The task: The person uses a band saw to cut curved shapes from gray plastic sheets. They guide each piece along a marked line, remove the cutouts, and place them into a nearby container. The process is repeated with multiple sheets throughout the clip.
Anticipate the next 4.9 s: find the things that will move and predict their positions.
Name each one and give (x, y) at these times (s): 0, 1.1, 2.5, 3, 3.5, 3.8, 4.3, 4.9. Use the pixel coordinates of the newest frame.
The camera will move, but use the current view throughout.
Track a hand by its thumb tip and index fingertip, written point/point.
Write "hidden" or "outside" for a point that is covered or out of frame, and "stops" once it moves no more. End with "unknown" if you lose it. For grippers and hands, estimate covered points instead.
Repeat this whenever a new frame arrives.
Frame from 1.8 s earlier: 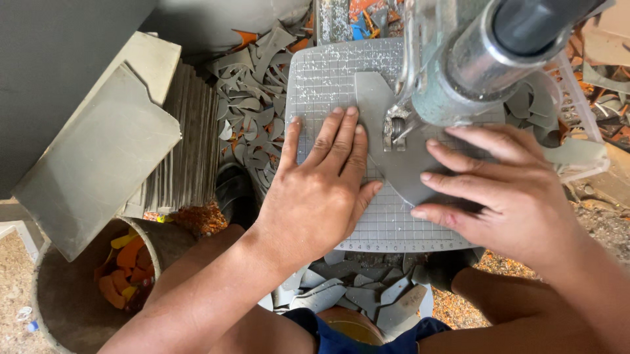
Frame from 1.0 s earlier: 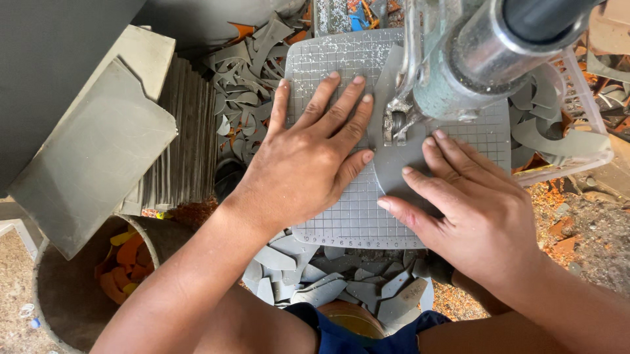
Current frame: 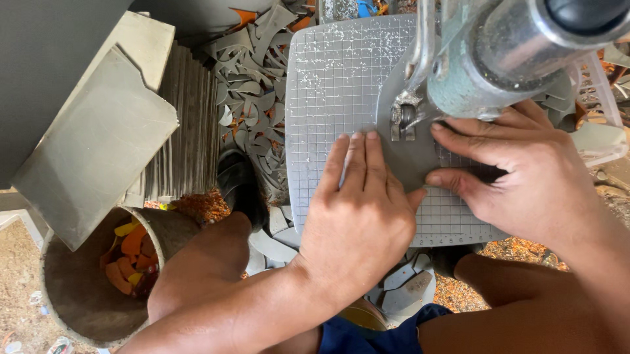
gray curved plastic piece: (411, 149) (401, 147) (410, 127) (415, 128) (423, 122) (492, 117) (543, 112) hidden
gray plastic offcut: hidden hidden hidden hidden (386, 95) (392, 75) (291, 109) hidden
left hand: (416, 195)/(375, 162) (381, 175)/(363, 139) (371, 143)/(369, 93) (373, 135)/(378, 81) (372, 125)/(386, 91) (341, 88)/(379, 46) (291, 127)/(288, 88) (230, 126)/(228, 125)
right hand: (435, 182)/(441, 130) (408, 167)/(434, 126) (427, 148)/(435, 121) (425, 150)/(435, 126) (429, 146)/(436, 123) (476, 116)/(485, 90) (563, 128)/(597, 109) (403, 235)/(407, 217)

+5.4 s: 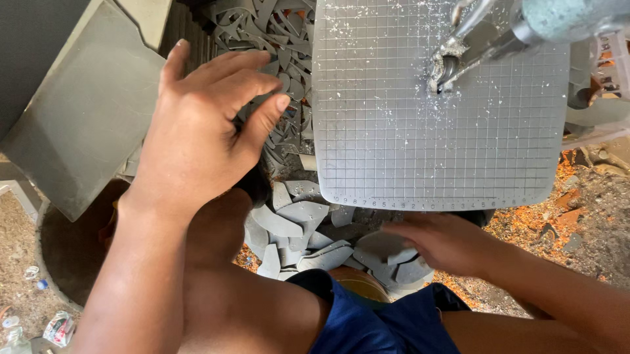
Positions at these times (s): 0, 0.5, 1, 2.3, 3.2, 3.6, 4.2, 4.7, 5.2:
gray curved plastic piece: (386, 246) (538, 143) (499, 113) (461, 117) (449, 103) (446, 103) (454, 111) (453, 112) (456, 118)
left hand: (286, 100)/(275, 88) (311, 107)/(299, 89) (429, 204)/(427, 151) (400, 147)/(403, 121) (391, 97)/(379, 52) (390, 81)/(370, 49) (423, 165)/(401, 101) (409, 146)/(401, 81) (408, 119)/(407, 61)
right hand: (414, 248)/(381, 226) (599, 183)/(599, 167) (526, 154)/(533, 90) (471, 155)/(500, 96) (435, 143)/(504, 103) (433, 154)/(496, 107) (488, 177)/(501, 135) (458, 183)/(481, 143) (437, 177)/(467, 136)

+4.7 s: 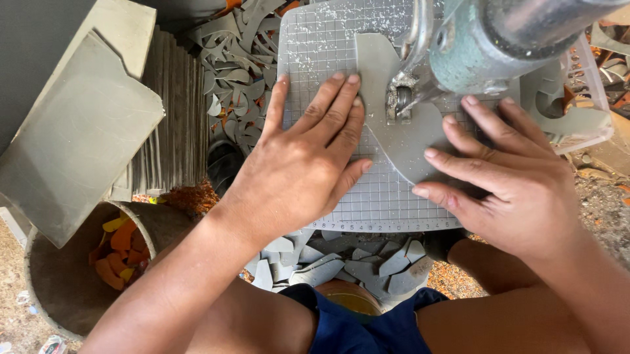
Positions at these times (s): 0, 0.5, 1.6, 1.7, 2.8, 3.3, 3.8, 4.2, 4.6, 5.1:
gray curved plastic piece: (406, 133) (407, 138) (398, 140) (397, 136) (396, 126) (403, 130) (403, 127) (412, 114) (413, 105) (418, 96)
left hand: (367, 165)/(356, 107) (365, 141)/(360, 89) (380, 128)/(355, 102) (407, 178)/(359, 138) (385, 160)/(360, 106) (377, 161)/(354, 121) (371, 151)/(355, 118) (371, 142)/(356, 106) (369, 132)/(356, 94) (366, 124)/(356, 85)
right hand: (419, 197)/(435, 159) (396, 192)/(419, 154) (407, 160)/(418, 135) (433, 148)/(424, 114) (435, 115)/(446, 86) (449, 129)/(440, 89) (435, 117)/(434, 99) (428, 115)/(439, 89) (424, 111)/(440, 87) (421, 108)/(450, 86)

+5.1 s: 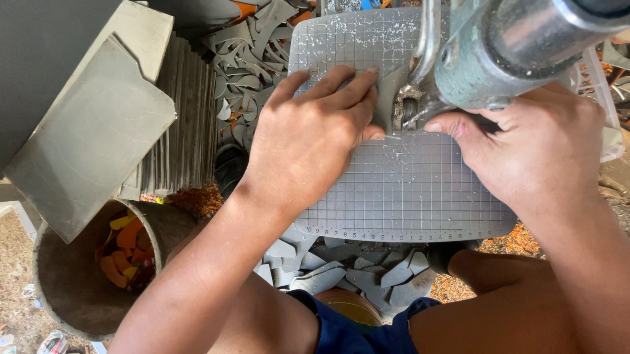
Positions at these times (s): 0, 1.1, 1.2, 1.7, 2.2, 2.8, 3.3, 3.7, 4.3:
gray curved plastic piece: (428, 110) (479, 114) (497, 114) (549, 117) hidden hidden hidden hidden hidden
gray curved plastic piece: hidden hidden hidden hidden hidden (386, 254) (446, 264) (502, 211) (426, 176)
gray plastic offcut: (387, 98) (394, 71) (395, 61) hidden hidden hidden hidden hidden hidden
left hand: (376, 136)/(367, 97) (378, 110)/(373, 69) (374, 83)/(373, 48) (291, 102)/(277, 65) (258, 122)/(240, 127) (261, 138)/(244, 137) (285, 139)/(268, 132) (335, 174)/(320, 163) (387, 254)/(379, 203)
right hand: (431, 122)/(461, 103) (450, 105)/(476, 87) (464, 106)/(474, 79) (571, 122)/(584, 125) (361, 241)/(369, 238) (406, 252)/(408, 246) (521, 252)/(505, 208) (530, 318)/(503, 273) (474, 193)/(460, 162)

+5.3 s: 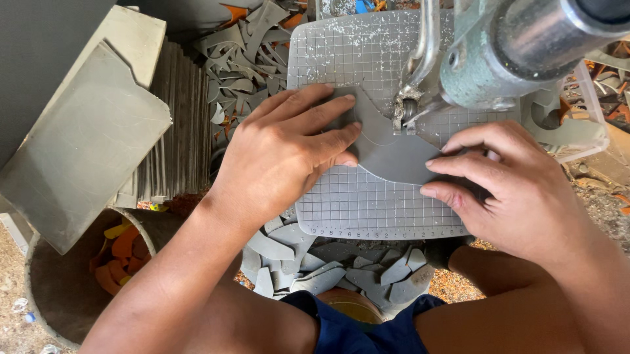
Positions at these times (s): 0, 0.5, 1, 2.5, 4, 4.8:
gray curved plastic piece: (389, 149) (402, 153) (409, 147) (394, 145) (398, 107) (394, 106)
left hand: (353, 167)/(352, 129) (359, 171)/(355, 137) (372, 179)/(362, 144) (355, 200)/(360, 166) (431, 191)/(410, 148) (365, 140)/(364, 100)
right hand: (428, 197)/(432, 168) (451, 172)/(452, 144) (452, 147)/(470, 111) (417, 178)/(430, 140) (438, 115)/(438, 99) (394, 190)/(423, 173)

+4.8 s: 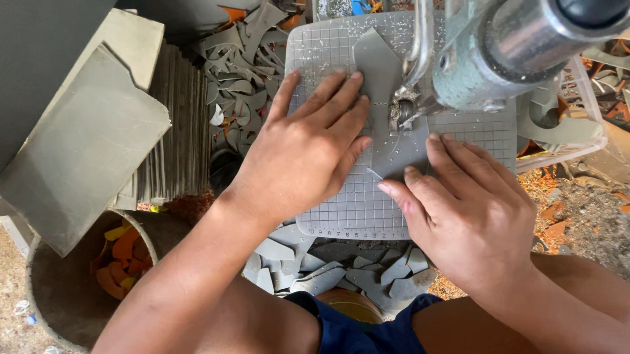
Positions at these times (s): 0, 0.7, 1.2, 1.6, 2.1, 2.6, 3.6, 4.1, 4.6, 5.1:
gray curved plastic piece: (386, 103) (379, 89) (373, 81) (369, 73) (365, 66) (358, 63) (349, 59) (329, 22) (354, 27) (528, 113)
left hand: (358, 137)/(356, 98) (353, 145)/(352, 100) (348, 146)/(346, 106) (344, 145)/(344, 107) (342, 144)/(342, 107) (342, 148)/(339, 110) (338, 150)/(335, 112) (334, 134)/(341, 102) (335, 106)/(360, 81) (240, 117)/(224, 80)
right hand: (387, 186)/(416, 169) (399, 172)/(418, 161) (408, 156)/(429, 149) (415, 143)/(430, 138) (420, 132)/(436, 125) (421, 120)/(440, 116) (425, 105)/(444, 96) (456, 69)/(446, 59) (437, 44)/(435, 26) (476, 117)/(481, 78)

